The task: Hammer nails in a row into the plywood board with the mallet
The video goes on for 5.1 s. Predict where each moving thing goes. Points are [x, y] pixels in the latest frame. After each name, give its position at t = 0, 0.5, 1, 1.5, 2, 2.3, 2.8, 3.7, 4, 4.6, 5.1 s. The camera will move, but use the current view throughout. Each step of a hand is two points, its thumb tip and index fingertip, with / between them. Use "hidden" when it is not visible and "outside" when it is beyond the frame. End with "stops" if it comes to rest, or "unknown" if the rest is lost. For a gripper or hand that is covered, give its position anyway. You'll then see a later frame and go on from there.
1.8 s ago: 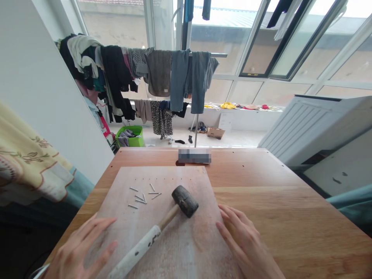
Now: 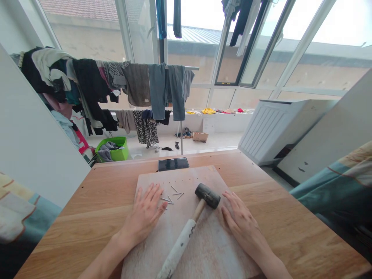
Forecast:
black rubber mallet with white handle: [195, 215] [195, 215] [195, 215] [200, 222] [230, 189] [226, 193] [231, 197] [232, 201] stops
steel nail: [174, 189] [174, 189] [174, 189] [183, 183] [191, 177] [203, 177] stops
left hand: [165, 204]/[165, 191] [167, 212]/[165, 194] [165, 217]/[164, 199] [174, 190]/[177, 187] [187, 182]/[191, 181] [203, 177]/[207, 176] [204, 178]/[208, 178] [204, 179]/[207, 175] stops
right hand: [225, 207]/[221, 195] [228, 210]/[223, 196] [227, 216]/[222, 201] [192, 219]/[194, 226] [221, 186]/[221, 172] [214, 186]/[213, 184] [217, 180]/[217, 178] [216, 180]/[213, 182] stops

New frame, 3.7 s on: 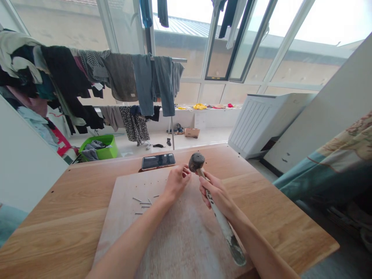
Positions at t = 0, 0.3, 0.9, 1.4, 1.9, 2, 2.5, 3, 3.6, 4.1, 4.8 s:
left hand: [189, 175]/[191, 170] [189, 175]/[191, 170] [189, 175]/[192, 171] [188, 176]/[192, 170] [189, 175]/[191, 169] [189, 175]/[189, 169] [158, 201]/[159, 201] [183, 176]/[185, 169] stops

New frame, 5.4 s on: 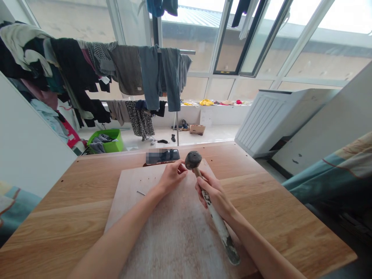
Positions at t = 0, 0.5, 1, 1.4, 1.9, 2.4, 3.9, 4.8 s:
black rubber mallet with white handle: [207, 198] [207, 198] [207, 201] [208, 198] [213, 194] [202, 196] [196, 201] [196, 199]
steel nail: [160, 191] [160, 191] [160, 191] [160, 191] [177, 170] [177, 170] [177, 172] [176, 173]
left hand: [185, 172]/[189, 168] [185, 172]/[188, 169] [184, 173]/[189, 170] [169, 182]/[173, 177] [175, 175]/[178, 172] [178, 171]/[180, 170] [177, 174]/[180, 171] [165, 185]/[170, 182]
right hand: [196, 177]/[191, 174] [196, 177]/[191, 175] [195, 178]/[190, 176] [197, 176]/[194, 179] [200, 169]/[197, 170] [192, 172]/[189, 172] [184, 179]/[184, 184] [185, 178]/[186, 183]

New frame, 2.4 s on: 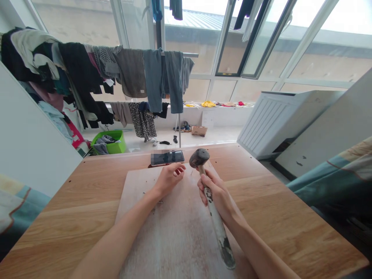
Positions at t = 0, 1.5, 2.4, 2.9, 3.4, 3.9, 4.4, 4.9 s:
black rubber mallet with white handle: [210, 198] [203, 202] [204, 201] [204, 200] [194, 202] [193, 206] [195, 204] [194, 203]
left hand: [183, 173]/[186, 172] [182, 175]/[186, 172] [172, 185]/[176, 183] [175, 173]/[176, 174] [176, 175]/[178, 170] [173, 176]/[177, 171] [152, 202]/[153, 201] [162, 178]/[165, 181]
right hand: [200, 173]/[196, 174] [191, 181]/[191, 185] [192, 179]/[193, 184] [193, 175]/[193, 182] [184, 179]/[181, 178] [180, 183]/[178, 183] [183, 180]/[183, 183] [184, 180]/[182, 181]

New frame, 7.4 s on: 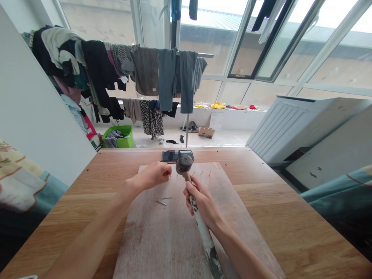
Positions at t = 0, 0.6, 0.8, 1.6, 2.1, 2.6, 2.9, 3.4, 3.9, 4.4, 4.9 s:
black rubber mallet with white handle: [195, 205] [192, 204] [188, 204] [190, 203] [191, 203] [191, 204] [181, 201] [179, 204] [177, 206] [182, 203] [182, 203]
steel nail: [167, 198] [167, 198] [167, 198] [167, 198] [160, 173] [165, 172] [166, 173] [165, 173] [164, 174] stops
steel nail: [161, 203] [161, 203] [161, 203] [161, 203] [161, 203] [161, 203] [161, 203] [161, 203] [161, 203] [161, 203] [153, 174]
left hand: [166, 175]/[168, 179] [172, 175]/[175, 168] [172, 175]/[172, 171] [163, 198]/[165, 196] [157, 176]/[159, 180] [164, 174]/[167, 174] [165, 176]/[167, 172] [165, 175]/[165, 174] [164, 175]/[164, 174] [155, 203]/[158, 201] [148, 177]/[151, 181]
right hand: [185, 181]/[184, 184] [183, 181]/[179, 181] [179, 182]/[175, 181] [180, 181]/[179, 184] [182, 180]/[180, 183] [181, 179]/[179, 182] [173, 177]/[170, 177] [169, 180]/[168, 184] [167, 183]/[164, 182] [173, 178]/[171, 180] [173, 178]/[171, 182]

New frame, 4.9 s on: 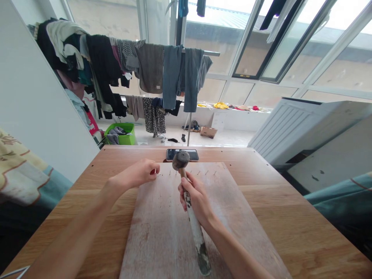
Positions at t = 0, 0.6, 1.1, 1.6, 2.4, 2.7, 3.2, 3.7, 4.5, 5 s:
black rubber mallet with white handle: [188, 201] [188, 202] [183, 204] [178, 207] [215, 216] [212, 215] [211, 228] stops
plywood board: [189, 213] [189, 213] [189, 213] [189, 213] [189, 208] [189, 204] [188, 210] [244, 218] [218, 218] [189, 219]
left hand: [154, 174]/[156, 178] [163, 172]/[167, 173] [163, 174]/[167, 169] [160, 175]/[161, 174] [152, 160]/[154, 161] [152, 160]/[152, 162] [148, 193]/[148, 183] [210, 217]/[213, 200] [183, 211]/[186, 200] [156, 188]/[156, 178]
right hand: [180, 176]/[178, 180] [180, 178]/[176, 179] [175, 180]/[171, 179] [167, 183]/[163, 182] [211, 199]/[204, 210] [213, 202]/[205, 212] [250, 238]/[247, 219] [312, 233]/[300, 219] [306, 257]/[284, 239] [222, 181]/[217, 175]

